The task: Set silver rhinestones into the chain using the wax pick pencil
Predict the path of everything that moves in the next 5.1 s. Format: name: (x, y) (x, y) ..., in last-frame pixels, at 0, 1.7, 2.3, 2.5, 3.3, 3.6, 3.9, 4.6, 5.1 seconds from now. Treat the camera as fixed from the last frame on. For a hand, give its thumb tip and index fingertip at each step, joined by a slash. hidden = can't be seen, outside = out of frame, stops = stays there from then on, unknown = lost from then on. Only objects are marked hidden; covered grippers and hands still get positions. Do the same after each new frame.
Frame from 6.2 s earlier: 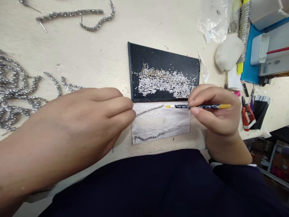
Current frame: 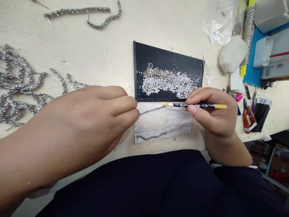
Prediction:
blue patterned wax pick pencil with yellow ends: (195, 105) (195, 107) (195, 107) (194, 108) (196, 107) (193, 109) (193, 107) (206, 96) (189, 113)
right hand: (185, 107)/(186, 108) (183, 108)/(186, 109) (184, 109)/(186, 110) (183, 110)/(185, 111) (184, 110)/(186, 110) (182, 111)/(184, 114) (182, 111)/(185, 111) (196, 94)/(197, 96) (180, 117)/(182, 117)

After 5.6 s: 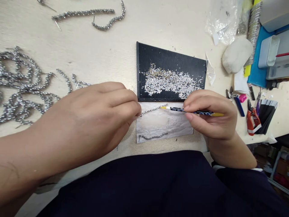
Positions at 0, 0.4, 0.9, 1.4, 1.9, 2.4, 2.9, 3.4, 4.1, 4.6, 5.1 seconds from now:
blue patterned wax pick pencil with yellow ends: (192, 112) (211, 101) (209, 103) (199, 111) (207, 106) (211, 100) (199, 109) (213, 100) (204, 108) (202, 110) (201, 109)
left hand: (132, 114)/(129, 122) (132, 114)/(131, 121) (133, 113)/(132, 119) (134, 113)/(130, 120) (133, 112)/(131, 118) (135, 113)/(134, 117) (135, 114)/(134, 117) (131, 118)/(137, 109) (135, 115)/(132, 119) stops
right hand: (183, 115)/(183, 117) (200, 100)/(201, 103) (198, 103)/(200, 104) (188, 112)/(188, 116) (195, 107)/(198, 108) (198, 101)/(201, 103) (189, 110)/(190, 113) (203, 100)/(204, 102) (193, 110)/(196, 111) (191, 112)/(191, 114) (191, 112)/(191, 114)

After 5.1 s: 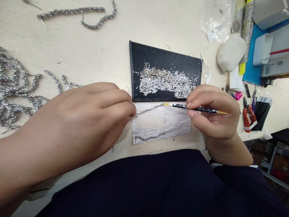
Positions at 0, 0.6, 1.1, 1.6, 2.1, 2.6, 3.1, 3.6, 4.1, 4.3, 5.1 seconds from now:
blue patterned wax pick pencil with yellow ends: (196, 108) (203, 97) (193, 111) (191, 110) (202, 98) (196, 109) (190, 114) (188, 112) (186, 115) stops
right hand: (186, 111)/(186, 113) (193, 96)/(194, 98) (183, 113)/(186, 115) (182, 112)/(184, 115) (193, 98)/(195, 100) (186, 110)/(189, 111) (181, 116)/(181, 120) (180, 115)/(179, 119) stops

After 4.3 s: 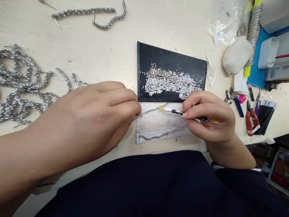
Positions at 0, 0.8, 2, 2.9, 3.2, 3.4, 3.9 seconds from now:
left hand: (132, 112)/(130, 120) (132, 112)/(130, 121) (135, 111)/(133, 118) (138, 112)/(133, 116) stops
right hand: (184, 117)/(183, 122) (184, 117)/(183, 121) (181, 116)/(182, 119) (182, 117)/(183, 117) (182, 116)/(183, 116) (181, 117)/(182, 117) (183, 116)/(185, 117)

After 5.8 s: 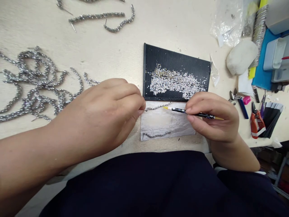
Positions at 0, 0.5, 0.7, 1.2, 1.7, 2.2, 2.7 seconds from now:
blue patterned wax pick pencil with yellow ends: (194, 113) (194, 113) (194, 113) (194, 113) (193, 113) (198, 101) (195, 113)
right hand: (185, 116)/(186, 120) (185, 116)/(187, 118) (185, 115)/(186, 119) (186, 116)/(187, 119) (185, 116)/(185, 118) (189, 104)/(191, 102) (187, 115)/(188, 117)

